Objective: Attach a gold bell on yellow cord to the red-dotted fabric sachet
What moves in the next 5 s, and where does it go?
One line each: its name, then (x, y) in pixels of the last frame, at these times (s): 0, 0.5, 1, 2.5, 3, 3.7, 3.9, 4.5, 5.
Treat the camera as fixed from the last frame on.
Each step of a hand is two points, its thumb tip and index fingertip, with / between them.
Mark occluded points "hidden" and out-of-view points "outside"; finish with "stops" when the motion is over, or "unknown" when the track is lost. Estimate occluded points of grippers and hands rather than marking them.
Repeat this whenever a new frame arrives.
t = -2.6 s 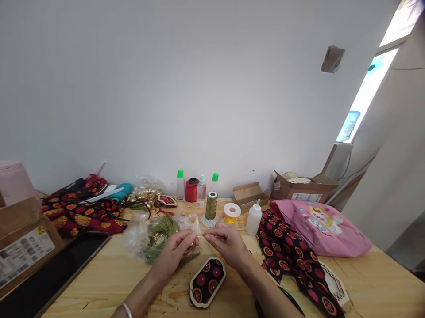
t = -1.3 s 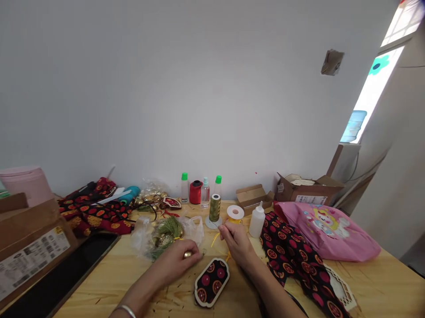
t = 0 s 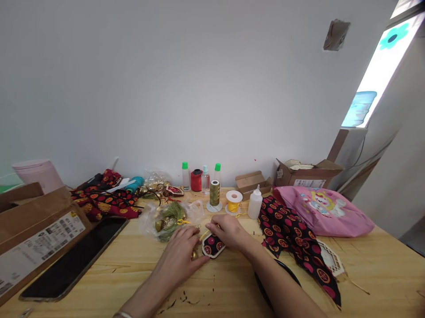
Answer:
red-dotted fabric sachet with wooden backing: (213, 245) (215, 242) (212, 232) (207, 218) (207, 213) (206, 213) (206, 213) (199, 210) (197, 212)
braided yellow cord: (205, 234) hidden hidden (215, 234) (217, 227) (215, 233) (215, 233) (215, 228) (211, 229)
left hand: (206, 257)/(203, 247) (216, 255)/(210, 242) (205, 238)/(207, 213) (205, 209)/(208, 205) (205, 209)/(204, 199) (214, 222)/(209, 199) (213, 220)/(209, 199) (206, 211)/(198, 197) (203, 210)/(195, 200)
right hand: (208, 224)/(213, 233) (211, 222)/(213, 226) (211, 222)/(213, 227) (218, 205)/(217, 209) (214, 213)/(212, 212) (210, 216)/(207, 213) (209, 217)/(208, 214) (223, 203)/(222, 215) (222, 203)/(224, 214)

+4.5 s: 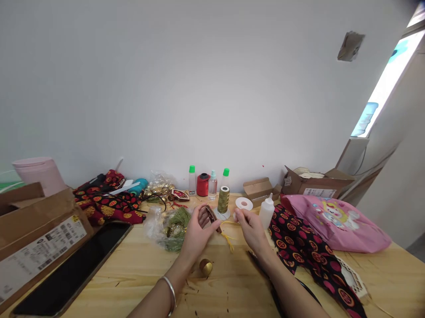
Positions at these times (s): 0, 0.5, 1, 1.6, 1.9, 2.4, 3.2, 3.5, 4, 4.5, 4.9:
braided yellow cord: (227, 238) (223, 239) (223, 241) (225, 248) (219, 244) (226, 243) (225, 245) (225, 244) (223, 245) (205, 245) (197, 252)
large red thread spool: (203, 185) (203, 185) (203, 185) (203, 185) (203, 185) (203, 185) (201, 187) (201, 182) (212, 142) (250, 259) (260, 239)
left hand: (218, 219)/(208, 203) (214, 217)/(204, 206) (213, 218)/(203, 206) (218, 224)/(210, 207) (215, 223)/(207, 206) (213, 216)/(207, 207) (216, 220)/(208, 210) (216, 220)/(209, 210) (212, 215)/(206, 208) (201, 211)/(204, 204) (202, 213)/(206, 202)
right hand: (236, 211)/(234, 223) (235, 211)/(235, 223) (235, 212)/(236, 225) (235, 216)/(233, 211) (236, 213)/(233, 214) (237, 212)/(233, 211) (196, 187)/(200, 179) (197, 182)/(199, 173) (215, 143)/(217, 129) (258, 262)/(250, 234) (272, 246)/(258, 220)

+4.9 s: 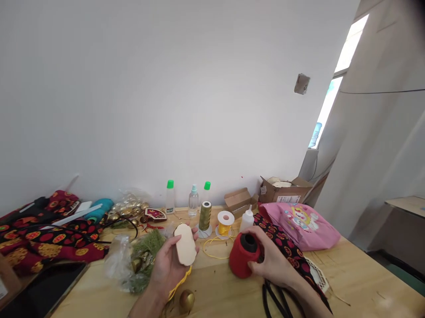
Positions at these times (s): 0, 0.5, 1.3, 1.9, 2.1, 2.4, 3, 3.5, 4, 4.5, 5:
red-dotted fabric sachet with wooden backing: (185, 245) (187, 254) (195, 268) (189, 262) (196, 267) (189, 259) (170, 248) (196, 275) (198, 268) (179, 251) (181, 251)
braided yellow cord: (179, 284) (178, 299) (178, 312) (177, 303) (188, 298) (185, 295) (168, 290) (182, 310) (187, 308) (171, 297) (174, 298)
large red thread spool: (244, 255) (231, 258) (227, 254) (232, 252) (233, 252) (233, 251) (239, 248) (237, 247) (235, 247) (238, 252) (271, 218)
left hand: (184, 236)/(187, 223) (195, 239)/(199, 226) (206, 256)/(213, 243) (197, 248)/(205, 240) (207, 259)/(216, 245) (196, 247)/(205, 236) (171, 232)/(181, 218) (209, 258)/(219, 257) (207, 251)/(217, 250) (186, 235)/(196, 228) (187, 235)/(196, 228)
right hand: (255, 262)/(242, 237) (238, 268)/(229, 228) (229, 265)/(226, 225) (235, 263)/(231, 225) (234, 262)/(230, 225) (232, 271)/(229, 226) (241, 266)/(233, 224) (235, 261)/(234, 225) (232, 262)/(233, 225) (243, 266)/(237, 224) (286, 224)/(276, 209)

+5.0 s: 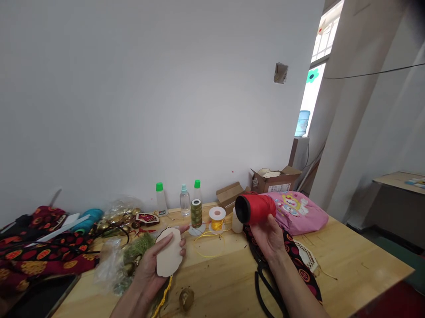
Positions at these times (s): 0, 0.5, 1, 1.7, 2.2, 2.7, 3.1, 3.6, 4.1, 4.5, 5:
red-dotted fabric sachet with wooden backing: (169, 252) (138, 246) (115, 245) (190, 282) (182, 268) (149, 253) (161, 253) (159, 257) (158, 277) (161, 276) (167, 280)
gold bell: (187, 299) (187, 299) (187, 299) (187, 299) (187, 299) (187, 299) (187, 299) (189, 288) (204, 241) (212, 243) (208, 246)
braided yellow cord: (163, 298) (150, 279) (131, 280) outside (163, 316) (151, 298) (159, 300) (152, 306) outside outside outside
large red thread spool: (256, 209) (259, 221) (248, 242) (233, 245) (238, 246) (242, 248) (249, 241) stops
left hand: (175, 236)/(185, 228) (128, 236)/(139, 219) (106, 234)/(111, 222) (201, 279)/(213, 272) (193, 258)/(200, 247) (146, 244)/(154, 229) (162, 241)/(169, 227) (159, 242)/(170, 233) (153, 269)/(179, 268) (159, 265)/(183, 262) (166, 267)/(190, 266)
right hand: (270, 213)/(262, 199) (259, 216)/(263, 197) (258, 241)/(250, 212) (248, 249)/(236, 211) unknown

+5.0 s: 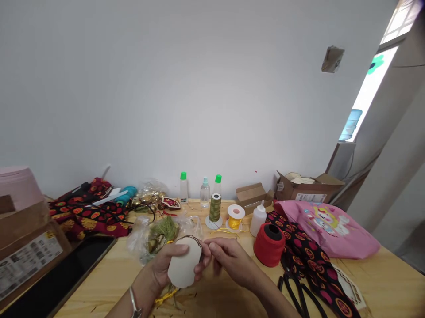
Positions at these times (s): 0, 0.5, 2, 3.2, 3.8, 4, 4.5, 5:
red-dotted fabric sachet with wooden backing: (184, 262) (186, 267) (201, 257) stops
braided yellow cord: (166, 297) (166, 299) hidden hidden hidden hidden (164, 266) (164, 266)
needle with red thread: (205, 243) (227, 217) (269, 207) (253, 222) (235, 220) (246, 198) (224, 208) (214, 216)
left hand: (185, 251)/(207, 255) (191, 254)/(209, 260) (202, 245)/(205, 257) (189, 288)/(183, 298) (222, 233)/(224, 242) (215, 233)/(217, 238) (231, 212)/(235, 205) (216, 207)/(222, 201)
right hand: (211, 244)/(203, 251) (248, 216)/(246, 224) (271, 203)/(266, 210) (260, 222)/(256, 234) (245, 218)/(255, 225) (247, 192)/(253, 201) (224, 202)/(227, 206) (225, 190)/(207, 189)

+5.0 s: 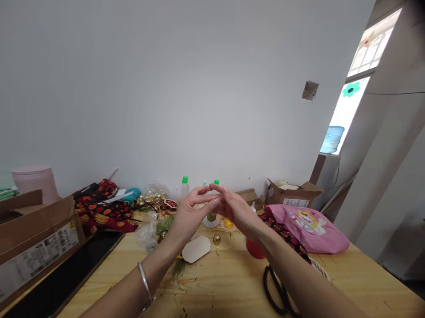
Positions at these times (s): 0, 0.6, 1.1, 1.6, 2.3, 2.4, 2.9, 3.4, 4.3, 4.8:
needle with red thread: (216, 207) (219, 218) (218, 230) (216, 229) (216, 227) (219, 226) (212, 229) (210, 221) (206, 223) (209, 237)
left hand: (218, 201)/(222, 197) (217, 221)/(219, 216) (217, 229)/(217, 234) (216, 227)/(218, 229) (214, 227)/(215, 231) (216, 228)/(219, 227) (206, 221)/(207, 223) (187, 215)/(186, 212) (176, 209)/(176, 206) (182, 209)/(182, 207)
right hand: (225, 187)/(211, 188) (221, 215)/(218, 226) (219, 230)/(219, 241) (218, 229)/(214, 236) (220, 229)/(220, 237) (222, 228)/(222, 236) (217, 233)/(213, 241) (228, 226)/(226, 230) (239, 216)/(228, 221) (235, 218)/(226, 229)

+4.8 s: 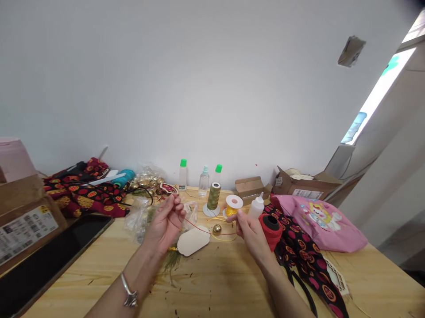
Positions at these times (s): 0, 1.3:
needle with red thread: (207, 231) (190, 228)
left hand: (175, 197)/(175, 195) (117, 242)/(108, 260)
right hand: (239, 211)/(228, 221) (256, 207)/(252, 202)

